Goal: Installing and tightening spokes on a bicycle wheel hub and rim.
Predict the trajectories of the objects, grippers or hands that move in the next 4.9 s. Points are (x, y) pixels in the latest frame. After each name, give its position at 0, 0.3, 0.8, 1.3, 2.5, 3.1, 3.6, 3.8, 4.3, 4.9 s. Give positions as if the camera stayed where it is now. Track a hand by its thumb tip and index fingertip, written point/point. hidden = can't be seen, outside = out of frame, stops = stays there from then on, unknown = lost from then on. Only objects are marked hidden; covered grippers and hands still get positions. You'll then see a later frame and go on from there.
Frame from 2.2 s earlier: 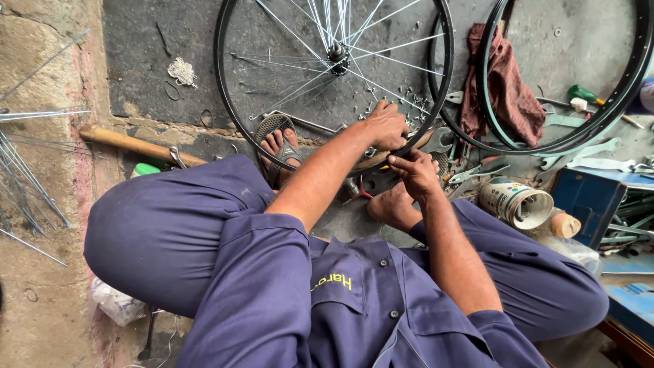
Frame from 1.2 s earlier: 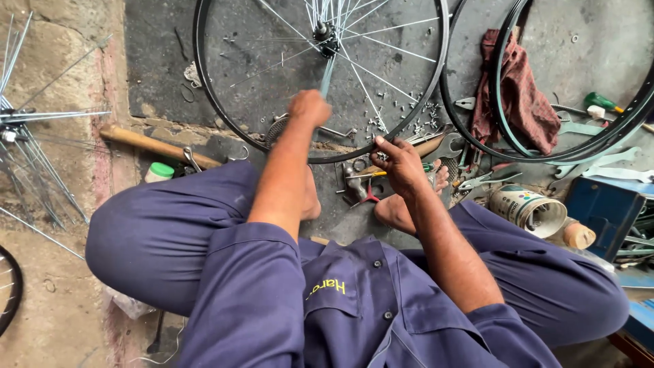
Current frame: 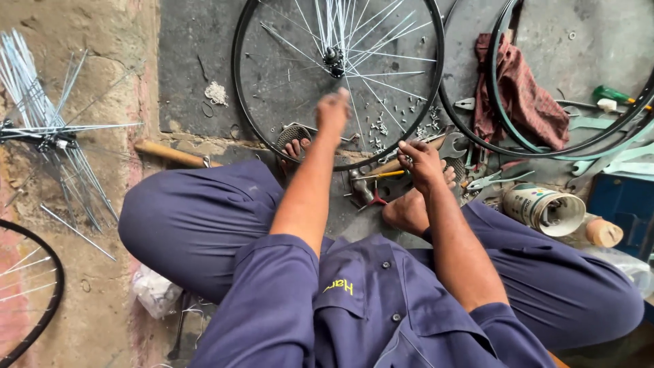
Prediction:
black bicycle wheel with hub and spokes: (336, 63) (336, 63) (340, 72) (336, 80) (335, 79) (335, 77) (335, 73) (335, 73) (335, 74) (338, 78)
left hand: (346, 92)/(347, 103) (307, 67)/(313, 69) (317, 73)/(317, 72) (297, 81)/(298, 84) (339, 121)/(329, 117) (329, 81)/(331, 84) (322, 76)/(324, 71) (323, 69)/(323, 63) (310, 76)/(306, 80) (325, 110)/(314, 98)
right hand: (402, 144)/(402, 146) (398, 139)/(399, 147) (398, 151)/(400, 157) (404, 150)/(406, 157) (405, 146)/(408, 155) (407, 146)/(408, 151) (407, 145)/(408, 150) (407, 145)/(408, 151) (407, 147)/(409, 151) (409, 147)/(411, 157)

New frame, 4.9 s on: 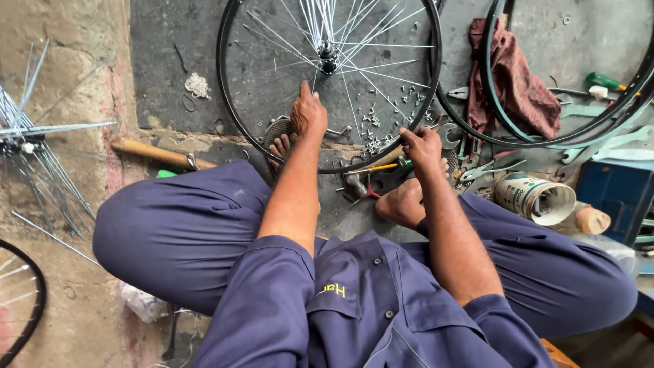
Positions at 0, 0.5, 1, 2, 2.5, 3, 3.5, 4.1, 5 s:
black bicycle wheel with hub and spokes: (328, 58) (329, 53) (331, 55) (323, 60) (318, 66) (319, 68) (316, 72) (315, 73) (297, 34)
left hand: (315, 92)/(303, 80) (310, 86)/(306, 86) (293, 85)/(286, 76) (369, 130)/(361, 127) (385, 119)/(380, 121) (390, 116)/(385, 116) (387, 117)/(384, 116) (385, 116)/(381, 117) (374, 115)/(371, 112)
right hand: (401, 128)/(404, 139) (406, 123)/(409, 133) (402, 125)/(406, 136) (401, 123)/(403, 123) (399, 133)/(404, 130) (400, 128)/(404, 128) (386, 130)/(389, 125) (382, 132)/(386, 125) (376, 127)/(383, 122)

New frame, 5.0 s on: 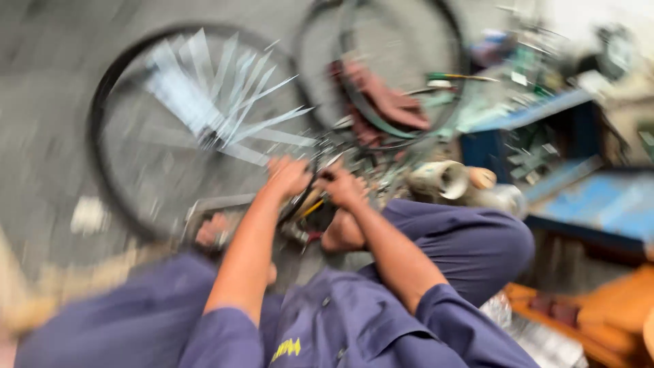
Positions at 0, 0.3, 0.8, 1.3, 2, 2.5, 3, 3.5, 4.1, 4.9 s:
black bicycle wheel with hub and spokes: (207, 135) (207, 140) (205, 138) (210, 135) (210, 138) (209, 141) (196, 140) (198, 155) (208, 154) (200, 157)
left hand: (309, 176)/(305, 173) (310, 180)/(303, 174) (305, 176)/(299, 173) (305, 174)/(299, 172) (308, 176)/(303, 172) (278, 158)/(248, 162) (267, 184)/(264, 186) (279, 161)/(281, 162) (287, 160)/(286, 163) (278, 162)/(279, 166)
right hand: (315, 185)/(319, 177) (317, 188)/(316, 182) (313, 189)/(310, 187) (312, 187)/(313, 185) (311, 192)/(308, 186) (307, 194)/(306, 187) (286, 179)/(287, 174) (295, 181)/(294, 175) (293, 175)/(298, 169) (287, 177)/(291, 171)

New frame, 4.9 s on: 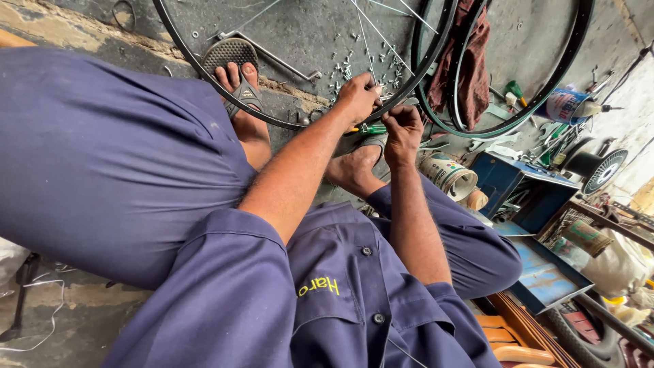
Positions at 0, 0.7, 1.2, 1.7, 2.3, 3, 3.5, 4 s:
black bicycle wheel with hub and spokes: (309, 14) outside outside outside outside outside outside outside
left hand: (380, 88)/(377, 93) (377, 77)/(372, 74) (377, 87)/(375, 82) (376, 84)/(374, 81) outside outside outside outside
right hand: (385, 114)/(395, 112) (386, 113)/(388, 101) (404, 119)/(395, 107) (401, 114)/(386, 102) (399, 109)/(385, 97) (395, 107)/(383, 97) stops

